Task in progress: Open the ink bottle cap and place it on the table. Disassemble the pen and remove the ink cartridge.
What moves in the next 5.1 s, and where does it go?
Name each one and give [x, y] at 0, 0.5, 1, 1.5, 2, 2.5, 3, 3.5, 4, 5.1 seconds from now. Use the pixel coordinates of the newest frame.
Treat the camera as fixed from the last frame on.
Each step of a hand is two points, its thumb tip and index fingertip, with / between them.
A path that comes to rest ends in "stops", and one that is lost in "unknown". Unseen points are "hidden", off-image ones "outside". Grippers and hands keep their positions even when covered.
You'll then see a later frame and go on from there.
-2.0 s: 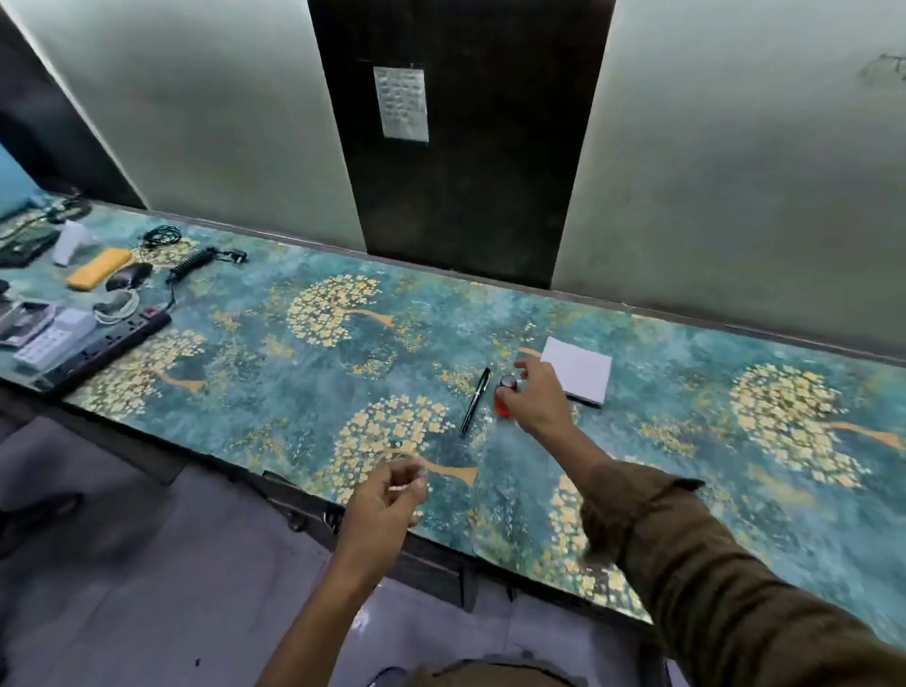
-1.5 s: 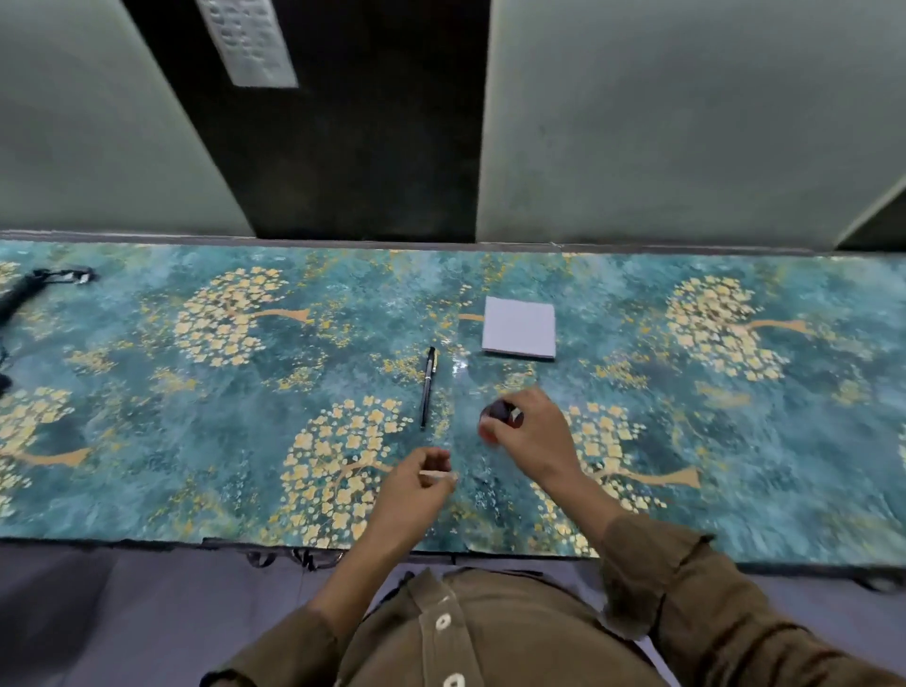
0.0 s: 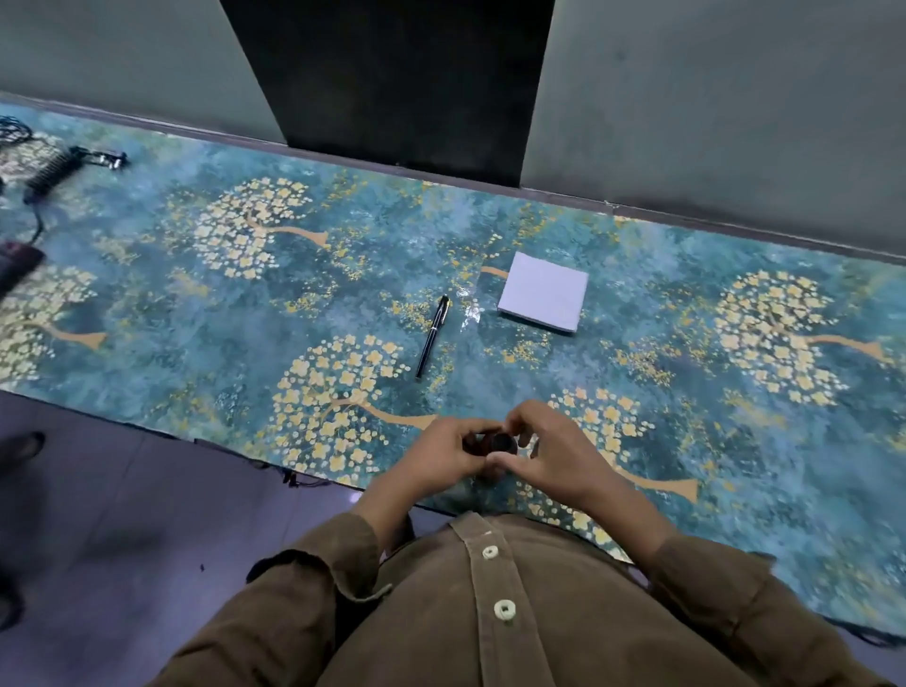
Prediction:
red ink bottle: [477, 443] [475, 443] [479, 440] [480, 443] [481, 445] [481, 444] [489, 449] [517, 404] stops
black round bottle cap: [500, 443] [498, 444] [501, 445] [500, 444] [500, 444] [500, 445] [524, 432] [562, 414] stops
black pen barrel: [425, 356] [425, 356] [425, 356] [425, 356] [425, 356] [425, 356] [425, 356] [425, 356] [425, 356] [450, 359]
black pen cap with clip: [440, 313] [440, 313] [440, 313] [440, 313] [440, 313] [440, 313] [440, 313] [440, 313] [440, 313] [466, 333]
left hand: [504, 467]/[509, 434] [501, 473]/[506, 436] [494, 470]/[507, 440] [497, 473]/[508, 438] [498, 476]/[510, 439] [497, 467]/[510, 435] [504, 471]/[503, 436] [534, 420]/[520, 388] [495, 418]/[483, 374] [455, 364]/[445, 366]
right hand: [490, 457]/[508, 433] [495, 456]/[506, 430] [503, 455]/[500, 428] [497, 457]/[498, 426] [493, 455]/[502, 420] [487, 459]/[498, 426] [511, 440]/[509, 410] [558, 429]/[564, 425] [582, 435]/[589, 427] [547, 431]/[547, 426]

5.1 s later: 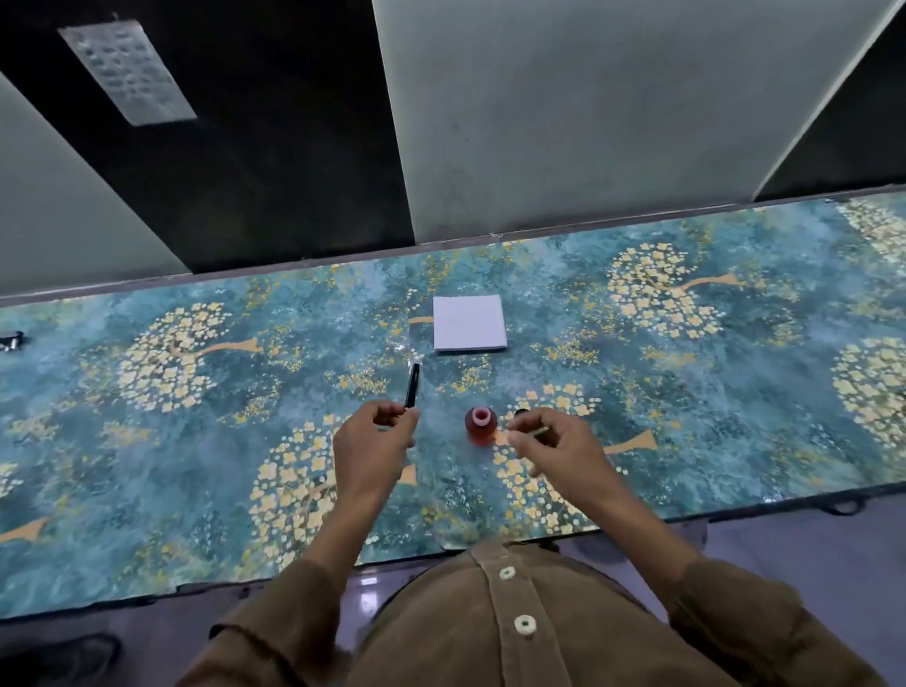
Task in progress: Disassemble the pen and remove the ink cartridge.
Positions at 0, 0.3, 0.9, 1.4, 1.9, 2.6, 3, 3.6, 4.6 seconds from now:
black pen barrel: [408, 407] [441, 456] [421, 465] [364, 518] [326, 521] [362, 415] [389, 420] [389, 428] [385, 435]
black pen cap with clip: [413, 378] [450, 420] [431, 437] [406, 438] [394, 443] [393, 452] stops
black pen nib section: hidden hidden hidden [372, 488] [324, 485] [364, 373] [394, 381] [395, 383] [390, 391]
left hand: [413, 408]/[405, 413] [444, 467]/[435, 469] [419, 467]/[426, 488] [380, 502]/[386, 507] [335, 518]/[341, 506] [375, 421]/[366, 416] [399, 431]/[395, 422] [399, 437]/[392, 430] [395, 442]/[388, 438]
right hand: [511, 434]/[510, 431] [437, 429]/[434, 428] [413, 449]/[416, 465] [397, 433]/[412, 430] [385, 455]/[401, 429] [352, 391]/[363, 402] [395, 398]/[384, 408] [387, 404]/[381, 402] [376, 415]/[385, 416]

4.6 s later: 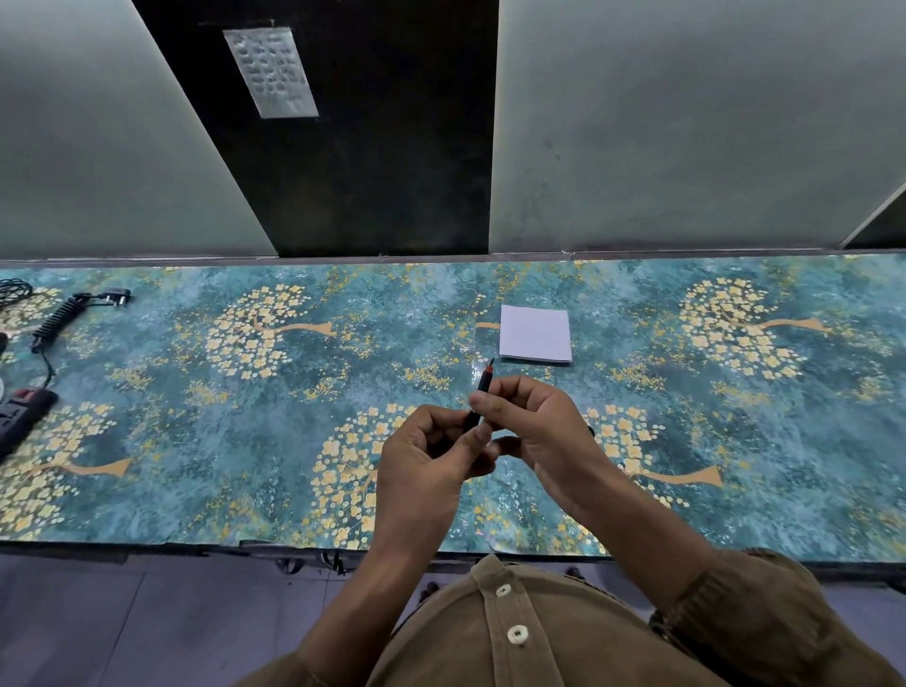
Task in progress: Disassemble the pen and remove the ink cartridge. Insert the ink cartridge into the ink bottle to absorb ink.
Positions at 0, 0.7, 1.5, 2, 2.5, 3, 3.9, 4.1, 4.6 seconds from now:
black pen barrel: [470, 422] [472, 428] [448, 442] [376, 448] [432, 443] [456, 442] [498, 434] [508, 469] [486, 442]
black pen nib section: [484, 380] [487, 391] [488, 395] [472, 438] [461, 448] stops
red ink cartridge: hidden hidden hidden hidden hidden hidden [425, 489] [411, 500] [382, 512]
left hand: [484, 429]/[478, 424] [482, 438]/[478, 432] [444, 450]/[454, 450] [381, 451]/[383, 448] [407, 469]/[402, 462] [424, 477]/[438, 460] [431, 486]/[437, 478] [419, 499]/[424, 492] [389, 509]/[395, 502]
right hand: [471, 400]/[475, 404] [478, 409]/[467, 409] [482, 408]/[481, 413] [483, 451]/[484, 464] [427, 482]/[424, 474] [437, 453]/[432, 450] [490, 431]/[481, 440] [496, 481]/[495, 481] [476, 461]/[498, 456]

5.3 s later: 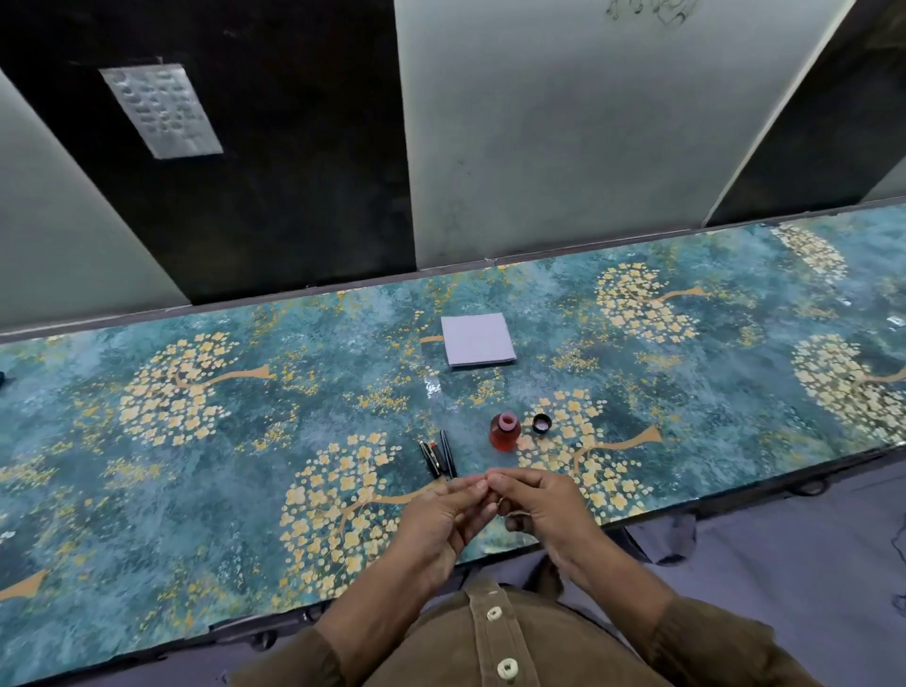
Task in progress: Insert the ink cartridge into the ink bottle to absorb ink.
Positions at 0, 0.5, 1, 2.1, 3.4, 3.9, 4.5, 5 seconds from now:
red ink cartridge: [483, 484] [524, 424] [510, 404] stops
left hand: [489, 493]/[491, 484] [524, 428]/[526, 423] [512, 404]/[524, 395] [513, 409]/[524, 403] stops
right hand: [489, 482]/[485, 482] [523, 412]/[519, 415] [510, 395]/[505, 389] [509, 404]/[507, 402] stops

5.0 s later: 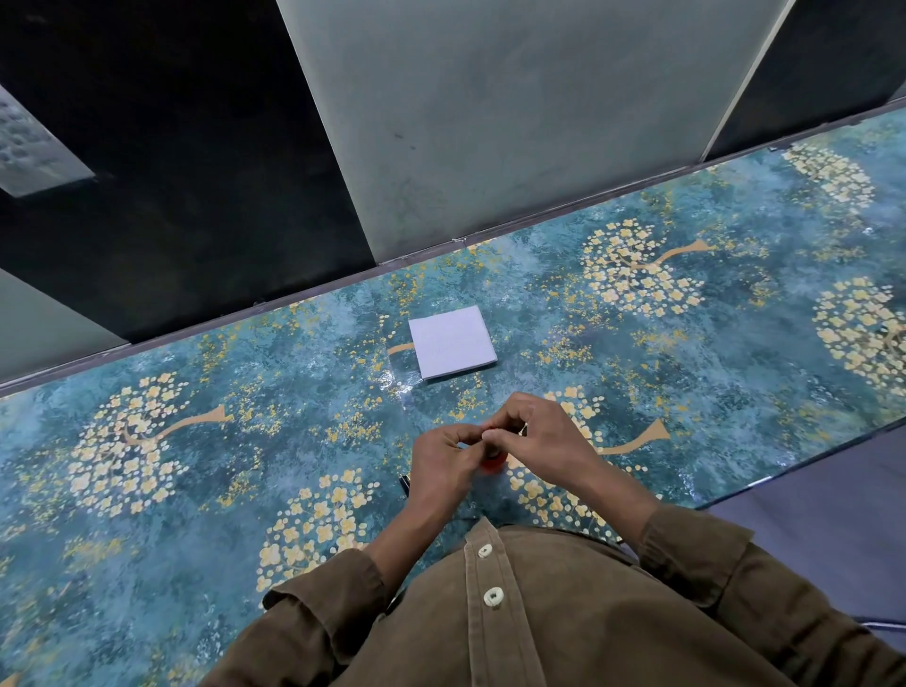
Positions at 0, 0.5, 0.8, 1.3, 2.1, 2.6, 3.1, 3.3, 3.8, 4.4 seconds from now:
red ink cartridge: [486, 441] [485, 441] [489, 432] [489, 431] [485, 444] [485, 442] [495, 437] [499, 440] [505, 438] [511, 442]
left hand: [490, 443]/[501, 438] [490, 443]/[502, 438] [489, 443]/[501, 437] [489, 442]/[502, 438] [486, 443]/[502, 441] [488, 442]/[502, 439] [482, 438]/[470, 420] [441, 458]/[438, 445] [417, 505]/[417, 493] [418, 522]/[420, 510]
right hand: [486, 435]/[490, 436] [486, 435]/[489, 436] [484, 435]/[486, 428] [483, 435]/[487, 429] [480, 436]/[496, 438] [483, 435]/[497, 438] [498, 422]/[504, 421] [506, 423]/[512, 421] [519, 430]/[522, 430] [530, 438]/[532, 436]

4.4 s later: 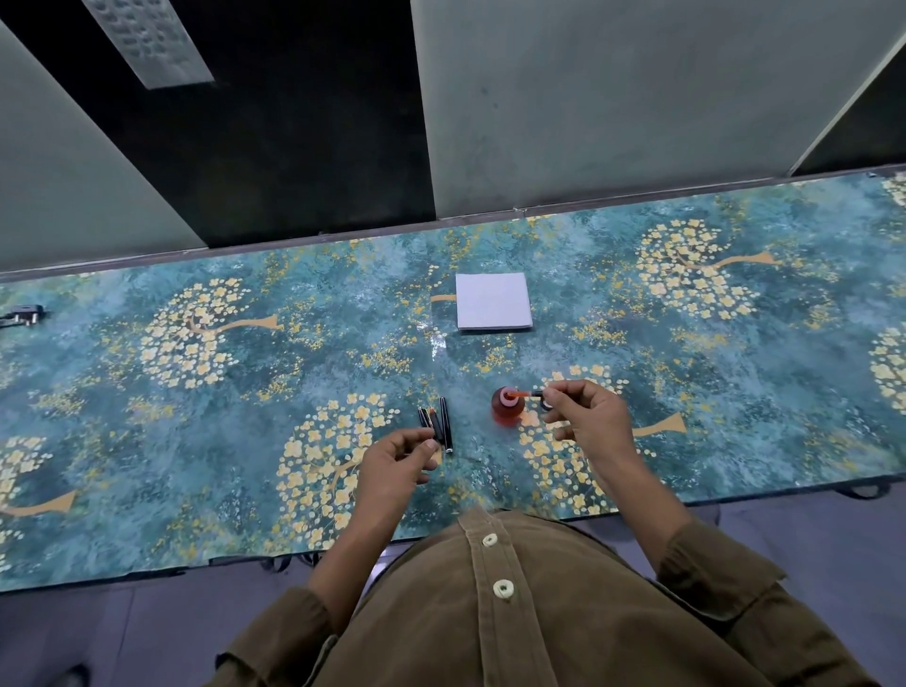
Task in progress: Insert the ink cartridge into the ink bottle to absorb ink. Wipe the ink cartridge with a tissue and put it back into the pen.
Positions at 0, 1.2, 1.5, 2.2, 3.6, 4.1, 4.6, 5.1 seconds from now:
red ink cartridge: [529, 394] [481, 428] [443, 404] [431, 367] [443, 353] [468, 374] [446, 399] [424, 425]
white tissue sheet: [493, 300] [493, 300] [493, 300] [489, 291] [495, 321] [459, 367] [439, 402] [409, 436]
left hand: [429, 444]/[432, 435] [487, 438]/[489, 438] [451, 411]/[454, 413] [435, 371]/[440, 371] [446, 361]/[454, 357] [463, 386]/[476, 394] [454, 431]/[452, 435] [420, 463]/[417, 469]
right hand: [548, 393]/[550, 393] [487, 456]/[491, 453] [485, 404]/[487, 408] [478, 330]/[480, 314] [501, 295]/[508, 304] [486, 343]/[477, 357] [452, 400]/[445, 391] [422, 429]/[416, 424]

